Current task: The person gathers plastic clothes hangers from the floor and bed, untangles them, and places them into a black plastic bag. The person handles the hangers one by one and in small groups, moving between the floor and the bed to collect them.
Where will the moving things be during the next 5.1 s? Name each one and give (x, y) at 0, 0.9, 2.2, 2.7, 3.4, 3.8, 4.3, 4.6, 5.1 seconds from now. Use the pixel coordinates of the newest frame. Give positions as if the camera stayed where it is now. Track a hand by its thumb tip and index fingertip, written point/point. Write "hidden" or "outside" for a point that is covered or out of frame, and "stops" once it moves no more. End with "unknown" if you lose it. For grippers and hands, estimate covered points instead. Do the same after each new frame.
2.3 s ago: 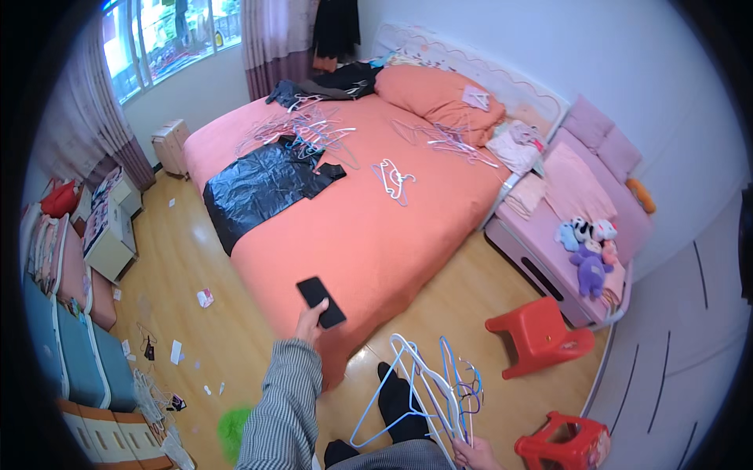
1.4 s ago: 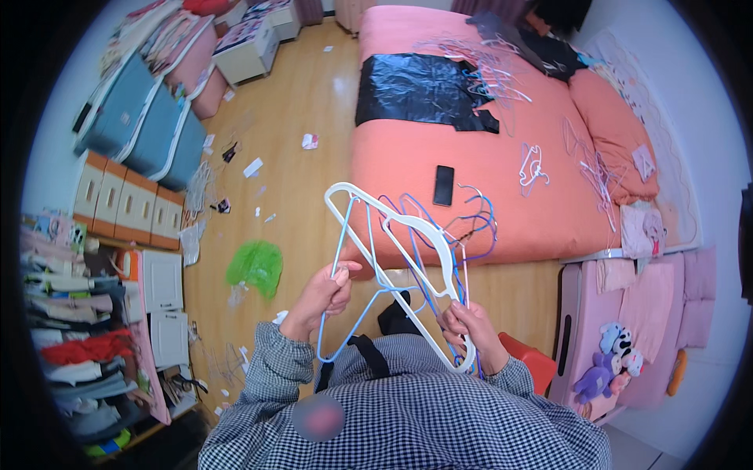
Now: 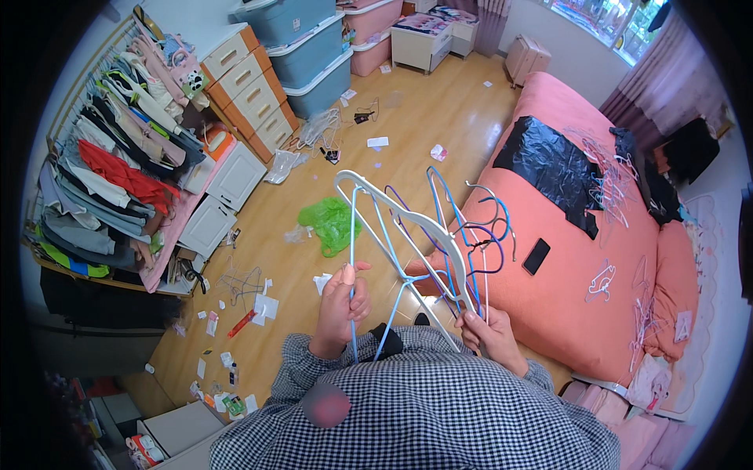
small light blue hanger: (374, 276) (384, 250) (361, 244) (340, 290) (353, 301) (371, 290) (364, 309) (339, 307) (272, 312)
bunch of white, blue and purple hangers: (433, 247) (446, 243) (500, 264) (526, 263) (508, 217) (562, 190) (544, 205) (544, 201) (526, 210)
left hand: (346, 267)/(368, 267) (348, 243)/(371, 238) (360, 286)/(364, 265) (316, 288)/(328, 284) (338, 324)/(339, 334) (367, 308)/(374, 308) (360, 325)/(365, 321) (330, 323)/(340, 321) (265, 331)/(278, 320)
right hand: (468, 313)/(458, 325) (468, 278)/(451, 285) (512, 299)/(504, 309) (520, 264)/(514, 273) (480, 240)/(477, 244) (540, 223)/(538, 227) (538, 222)/(544, 218) (531, 203)/(538, 195) (326, 325)/(327, 326)

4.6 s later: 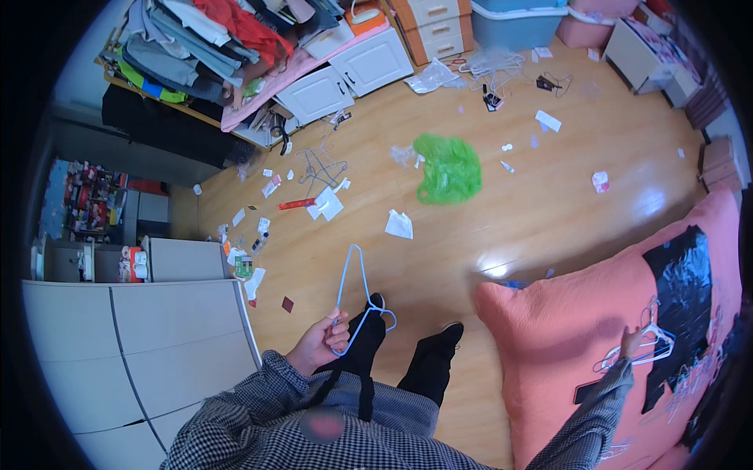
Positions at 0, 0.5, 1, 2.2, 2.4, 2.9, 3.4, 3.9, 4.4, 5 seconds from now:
small light blue hanger: (356, 300) (280, 254) (243, 217) (273, 206) (274, 209) (273, 204) (261, 202) (259, 202) (252, 201) (244, 199)
bunch of white, blue and purple hangers: (641, 344) (621, 339) (621, 339) hidden hidden hidden hidden hidden hidden hidden
large blue hanger: (320, 174) (320, 174) (320, 174) (288, 205) (281, 209) (285, 204) (258, 203) (259, 194) (266, 197) (253, 189)
thin blue wire hanger: hidden hidden (236, 156) (278, 194) (276, 198) (272, 190) (268, 188) (267, 182) (275, 183) (288, 208)
large pale pink hanger: hidden hidden (232, 147) (232, 147) (255, 177) (250, 172) (323, 165) (313, 168) stops
thin white hanger: hidden hidden (280, 183) (280, 183) (280, 183) (283, 173) (333, 165) (314, 161) stops
left hand: (333, 310)/(344, 317) (260, 268)/(280, 266) (231, 223)/(239, 217) (268, 205)/(272, 206) (266, 205)/(270, 206) (273, 203)/(275, 205) (250, 202)/(253, 207) (245, 201)/(250, 211) (247, 199)/(253, 208) (231, 194)/(237, 201)
right hand: (628, 326)/(639, 324) (331, 304)/(335, 301) (258, 227)/(257, 235) (279, 220)/(281, 219) (285, 192)/(285, 189) (280, 188)/(282, 187) (338, 169)/(342, 171) (275, 176)/(268, 170) (282, 184)/(281, 183) (301, 201)/(301, 200)

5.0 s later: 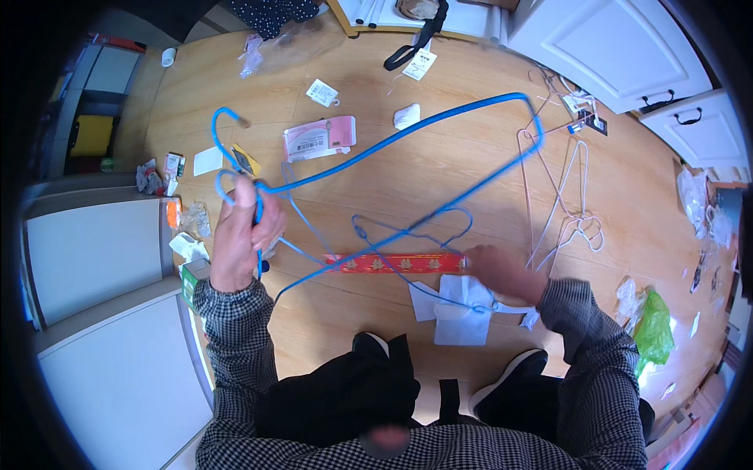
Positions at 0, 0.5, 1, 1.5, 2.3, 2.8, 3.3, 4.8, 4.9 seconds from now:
small light blue hanger: (294, 229) (319, 221) (325, 215) (342, 234) (371, 246) (372, 235) hidden hidden hidden
large blue hanger: (353, 188) (477, 285) (570, 220) (569, 227) (393, 232) (410, 245) (414, 230) hidden hidden
thin blue wire hanger: (418, 258) (437, 277) (437, 277) (437, 277) (437, 277) (437, 277) (437, 277) (614, 325) (655, 358)
large pale pink hanger: (547, 206) (547, 206) (547, 206) (553, 216) (391, 211) (394, 206) (365, 233) (203, 429) (188, 468)
thin white hanger: (571, 206) (571, 206) (571, 206) (572, 229) (497, 260) (583, 252) (361, 234) (149, 448) hidden
small pink wire hanger: (555, 103) (555, 103) (555, 103) (555, 103) (555, 103) (555, 103) (555, 103) (582, 402) (621, 436)
left hand: (235, 175)/(258, 223) (302, 204)/(307, 219) (298, 164)/(315, 161) (321, 198)/(335, 196) (377, 214)/(383, 224) (390, 235)/(397, 243) (324, 246)/(330, 270) (146, 411)/(186, 429) (120, 449)/(166, 462)
right hand: (470, 271)/(467, 261) (434, 295)/(421, 272) (566, 238)/(564, 240) (564, 251)/(561, 248) (475, 305)/(467, 294) (518, 288)/(533, 277) (513, 113)/(516, 112) (554, 404)/(566, 382) (581, 428)/(594, 407)

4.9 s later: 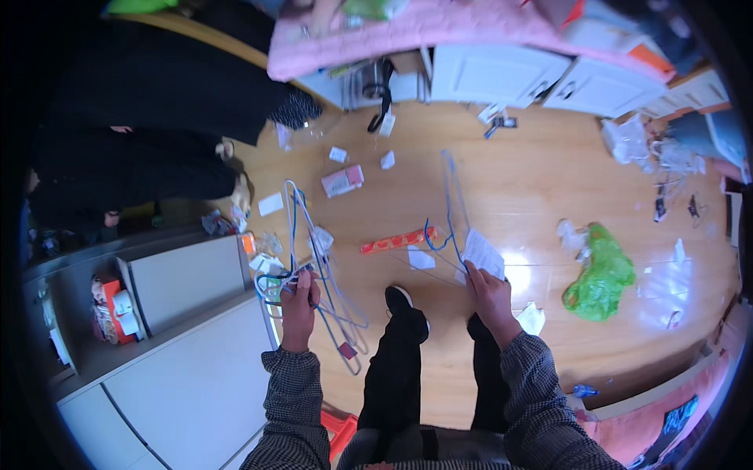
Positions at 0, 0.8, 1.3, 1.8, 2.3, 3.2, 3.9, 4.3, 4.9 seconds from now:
large blue hanger: (304, 270) outside outside outside hidden outside hidden hidden outside
thin blue wire hanger: (454, 229) outside outside outside hidden outside hidden hidden outside
large pale pink hanger: (320, 280) outside outside outside hidden outside outside outside outside
thin white hanger: (312, 268) outside outside outside hidden outside hidden outside outside
small pink wire hanger: (447, 256) hidden hidden hidden hidden outside outside stops
left hand: (303, 270)/(314, 278) outside outside outside unknown

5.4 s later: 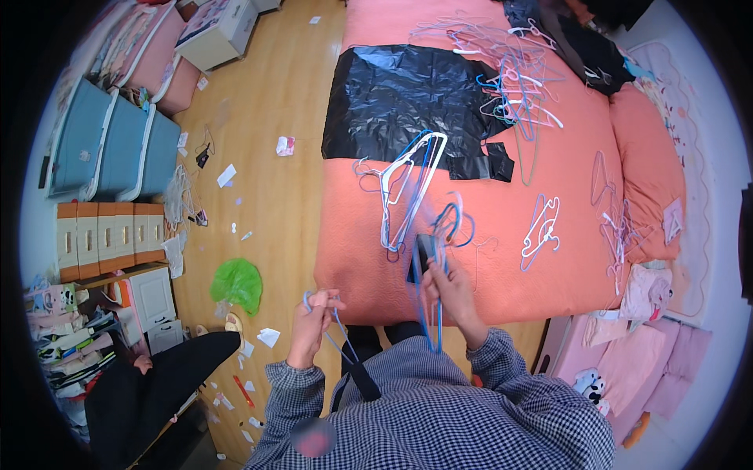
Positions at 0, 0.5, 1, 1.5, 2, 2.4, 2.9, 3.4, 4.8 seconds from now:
small light blue hanger: (335, 329) (326, 320) (326, 297) (382, 217) (404, 212) (404, 212) (404, 212) (404, 212) (535, 282)
bunch of white, blue and purple hangers: (406, 188) (407, 176) (408, 179) (542, 241) (402, 253) (390, 267) (346, 270) (305, 302) (337, 277)
large blue hanger: (429, 241) (406, 186) hidden hidden hidden hidden hidden hidden hidden
small pink wire hanger: (473, 258) (473, 258) (473, 258) (473, 258) (473, 258) (473, 258) (473, 258) (487, 249) (538, 276)
left hand: (325, 292)/(337, 292) (305, 304)/(317, 307) (330, 278)/(335, 279) (406, 254)/(405, 252) (422, 303)/(424, 282) (390, 294)/(394, 289) (350, 304)/(347, 290) (308, 332)/(312, 314) (326, 302)/(331, 317)
right hand: (432, 263)/(428, 268) (388, 207)/(396, 203) (402, 195)/(423, 183) (525, 268)/(524, 265) (397, 311)/(408, 288) (378, 325)/(387, 304) (461, 264)/(474, 258) (480, 245)/(476, 246) (539, 266)/(531, 271)

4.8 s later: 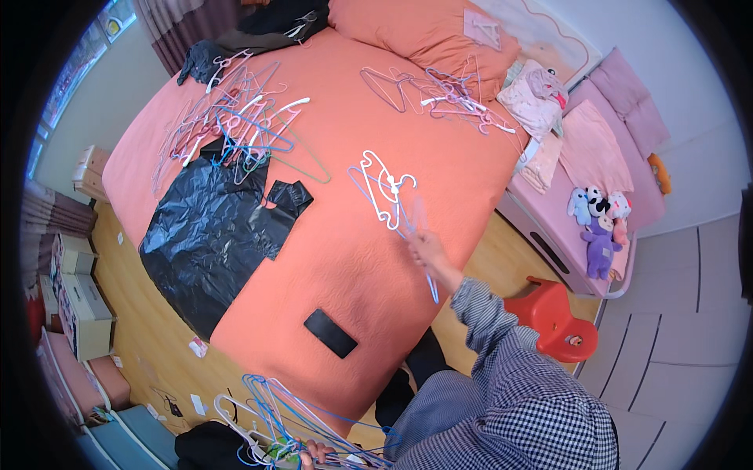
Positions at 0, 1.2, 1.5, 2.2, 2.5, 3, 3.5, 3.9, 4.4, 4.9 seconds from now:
small light blue hanger: (418, 249) (386, 206) stops
bunch of white, blue and purple hangers: (282, 429) (337, 298) (362, 264) (417, 190) (433, 217) (440, 266) (438, 269) (439, 274) (438, 295) (438, 307)
thin purple hanger: (451, 100) (451, 100) (451, 100) (412, 144) (385, 196) stops
wavy light blue hanger: (453, 85) (453, 85) (453, 85) (427, 93) (438, 109) stops
pink plastic hanger: (453, 108) (453, 108) (453, 108) (453, 108) (453, 108) (422, 140) (454, 195) (458, 150) (445, 148) (383, 154)
left hand: (297, 449)/(312, 454) (344, 320)/(339, 309) (373, 290)/(366, 280) (443, 205)/(430, 209) (446, 224)/(434, 222) (454, 275)/(442, 272) (453, 278)/(445, 272) (452, 284)/(440, 280) (450, 304)/(437, 300) (450, 314)/(439, 311)
right hand: (405, 233)/(405, 244) (439, 198)/(435, 204) (474, 133)/(476, 141) (425, 145)/(423, 152) (415, 188)/(417, 193) (428, 162)/(425, 159) (451, 182)/(455, 180) (469, 159)/(461, 155) (451, 145)/(447, 145) (407, 142)/(404, 149)

